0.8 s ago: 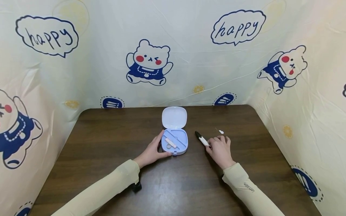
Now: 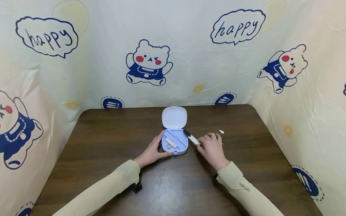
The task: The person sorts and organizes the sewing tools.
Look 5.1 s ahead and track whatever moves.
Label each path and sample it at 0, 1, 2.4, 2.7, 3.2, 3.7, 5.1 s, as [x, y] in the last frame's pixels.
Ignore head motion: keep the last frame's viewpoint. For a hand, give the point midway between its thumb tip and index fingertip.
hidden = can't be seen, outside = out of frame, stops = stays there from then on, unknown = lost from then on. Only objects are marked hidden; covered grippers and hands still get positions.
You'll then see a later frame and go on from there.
white thread snips with black cap: [192, 138] [177, 138] stops
right hand: [193, 144] [178, 144] [175, 143] [175, 143] [176, 144] [186, 142] [219, 132]

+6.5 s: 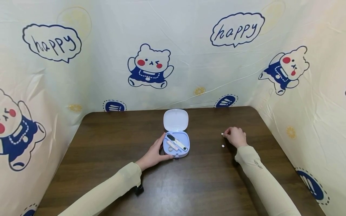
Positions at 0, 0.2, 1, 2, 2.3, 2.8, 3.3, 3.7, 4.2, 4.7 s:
white needle threader: [223, 134] [223, 136] [214, 136] [199, 136] [195, 137] [190, 138] [184, 140] stops
right hand: [220, 135] [220, 136] [211, 136] [196, 136] [191, 137] [185, 138] [180, 140] stops

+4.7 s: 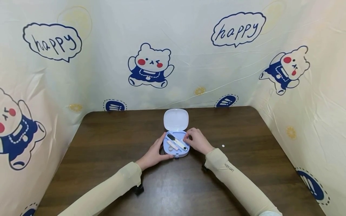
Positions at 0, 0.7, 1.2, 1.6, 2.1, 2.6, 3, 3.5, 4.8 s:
right hand: [179, 141] [181, 141] [191, 141] [199, 143] [212, 143] [219, 145] stops

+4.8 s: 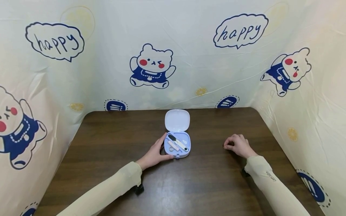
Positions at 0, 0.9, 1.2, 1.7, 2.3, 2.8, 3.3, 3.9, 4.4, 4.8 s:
small white button: [224, 146] [224, 146] hidden hidden hidden hidden [222, 146] [210, 143] [201, 140] [195, 138]
right hand: [220, 147] [220, 147] [220, 145] [222, 150] [224, 150] [224, 148] [218, 147] [206, 143] [198, 140] [191, 139]

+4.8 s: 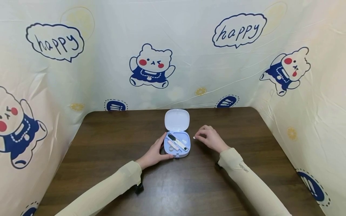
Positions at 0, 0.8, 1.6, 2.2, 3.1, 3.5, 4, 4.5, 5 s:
small white button: [194, 137] [184, 137] stops
pale blue hinged sewing box lid: [177, 120] [177, 120] [177, 120] [177, 120] [177, 120] [177, 121] [177, 123] [177, 125] [177, 127]
right hand: [190, 138] [179, 138] [180, 136] [186, 119] [183, 112] [183, 113] [183, 116] [182, 120] [182, 126]

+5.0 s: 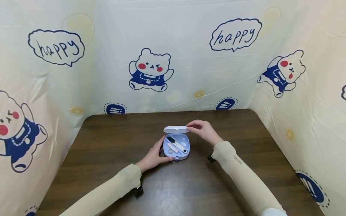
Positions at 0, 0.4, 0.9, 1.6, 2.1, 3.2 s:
pale blue hinged sewing box lid: [176, 130] [176, 133] [176, 137] [176, 142] stops
right hand: [181, 128] [181, 133] [182, 139] [180, 146] [179, 148] [174, 145]

